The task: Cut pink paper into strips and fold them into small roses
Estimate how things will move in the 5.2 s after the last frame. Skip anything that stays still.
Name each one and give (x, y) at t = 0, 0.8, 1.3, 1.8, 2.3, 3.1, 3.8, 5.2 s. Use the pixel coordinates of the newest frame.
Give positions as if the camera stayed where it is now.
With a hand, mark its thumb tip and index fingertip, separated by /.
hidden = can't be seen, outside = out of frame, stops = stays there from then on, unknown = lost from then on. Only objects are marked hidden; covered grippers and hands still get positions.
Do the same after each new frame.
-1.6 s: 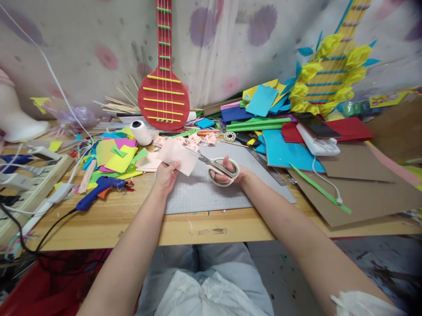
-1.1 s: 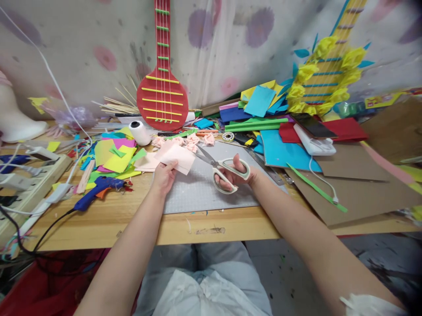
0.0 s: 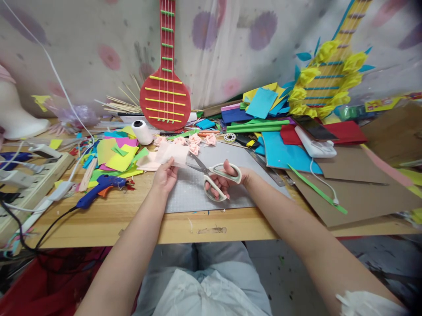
white-handled scissors: (212, 176) (218, 174) (216, 169) (208, 164) (209, 163) (211, 167) (209, 161) (210, 165)
pale pink paper strip: (173, 154) (177, 154) (183, 158) (184, 158) (183, 158) (186, 162) (191, 168) (191, 166)
left hand: (172, 159)/(170, 152) (179, 159)/(173, 151) (184, 162)/(179, 153) (186, 163)/(182, 153) (186, 163)/(182, 154) (175, 156)/(174, 153) (181, 158)/(180, 154) (180, 158)/(182, 161)
right hand: (221, 158)/(212, 190) (233, 155)/(217, 189) (232, 151)/(211, 184) (220, 146)/(204, 177) (217, 147)/(205, 173) (220, 151)/(206, 178) (222, 150)/(209, 176) (217, 156)/(210, 178)

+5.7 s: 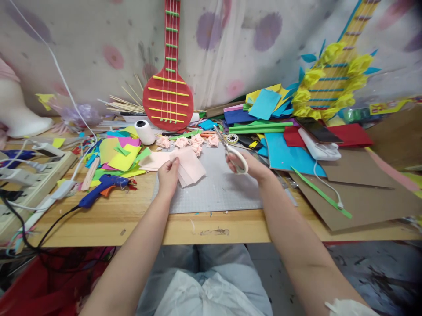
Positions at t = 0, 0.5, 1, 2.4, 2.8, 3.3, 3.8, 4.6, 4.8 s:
white-handled scissors: (231, 154) (242, 163) (247, 166) stops
pale pink paper strip: (189, 167) (187, 169) (185, 168) (174, 169) (174, 169) (174, 169) (182, 156) (194, 163) (195, 163)
right hand: (228, 155)/(227, 162) (243, 166)/(248, 163) (195, 170)/(197, 167) (195, 170)/(196, 171) (194, 172)/(195, 173) (195, 173)/(195, 174) (200, 160)/(204, 156) (200, 164)/(204, 160) (200, 163)/(205, 160)

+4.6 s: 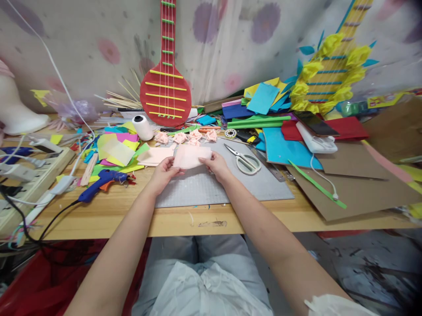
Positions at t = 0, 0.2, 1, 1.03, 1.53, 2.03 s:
pale pink paper strip: (193, 157) (193, 157) (198, 159) (199, 159) (205, 164) (208, 169)
left hand: (182, 168)/(179, 159) (182, 168)/(178, 159) (152, 159)/(149, 158) (151, 160)/(146, 157) (222, 181)/(228, 180) (157, 167)/(159, 162)
right hand: (198, 158)/(202, 155) (198, 157)/(203, 155) (211, 157)/(213, 159) (212, 157)/(214, 159) (221, 164)/(221, 166) (221, 167)/(224, 165)

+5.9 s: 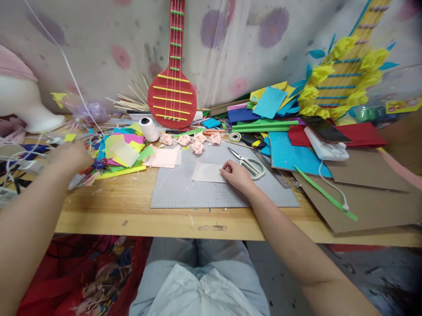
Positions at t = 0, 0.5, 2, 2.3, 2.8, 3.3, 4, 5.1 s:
pale pink paper strip: (209, 173) (208, 172) (209, 170) (209, 170) (208, 169) (211, 166) (206, 169) (200, 168)
left hand: (93, 155)/(83, 149) (191, 181)/(204, 174) (195, 173)/(198, 176) (195, 175)/(197, 176) (198, 176)/(200, 174) unknown
right hand: (221, 170)/(223, 171) (222, 179)/(215, 175) (228, 173)/(219, 171) (228, 174)/(219, 173) (220, 179)/(209, 165) (203, 195)/(186, 184) (217, 173)/(215, 174) (215, 167)/(216, 160)

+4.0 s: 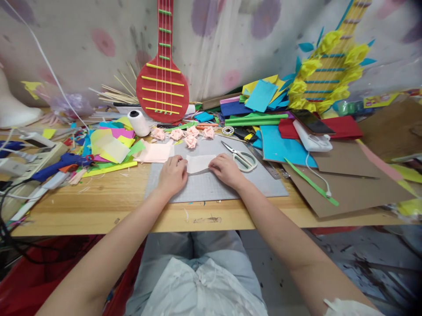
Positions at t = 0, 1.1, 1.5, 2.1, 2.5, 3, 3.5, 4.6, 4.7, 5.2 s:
left hand: (185, 170)/(188, 163) (180, 166)/(179, 166) (179, 166)/(178, 166) (178, 163)/(173, 154) (178, 162)/(175, 156) (179, 162)/(180, 162) (190, 167)/(181, 163) (183, 166)/(182, 156) (182, 166)/(184, 157) (185, 170)/(190, 159)
right hand: (211, 167)/(209, 168) (208, 161)/(209, 154) (208, 160)/(210, 149) (206, 161)/(207, 157) (206, 161)/(205, 159) (205, 162)/(204, 160) (194, 164)/(203, 159) (206, 165)/(204, 154) (204, 167)/(203, 153) (206, 163)/(201, 163)

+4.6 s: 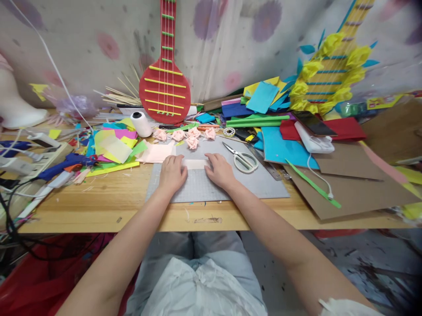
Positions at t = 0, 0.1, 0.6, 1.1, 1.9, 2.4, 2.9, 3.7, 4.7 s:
pale pink paper strip: (194, 164) (194, 163) (197, 162) (199, 155) stops
left hand: (184, 167)/(183, 157) (183, 166)/(185, 158) (186, 171)/(191, 160) (191, 170)/(196, 163) (188, 171)/(194, 165) (189, 171)/(195, 166) stops
right hand: (207, 166)/(205, 155) (205, 168)/(204, 154) (206, 164)/(202, 164) (200, 167)/(195, 165) (199, 163)/(201, 166) (199, 163)/(201, 166) (199, 163)/(202, 166) (200, 164)/(200, 159) (201, 165)/(200, 161)

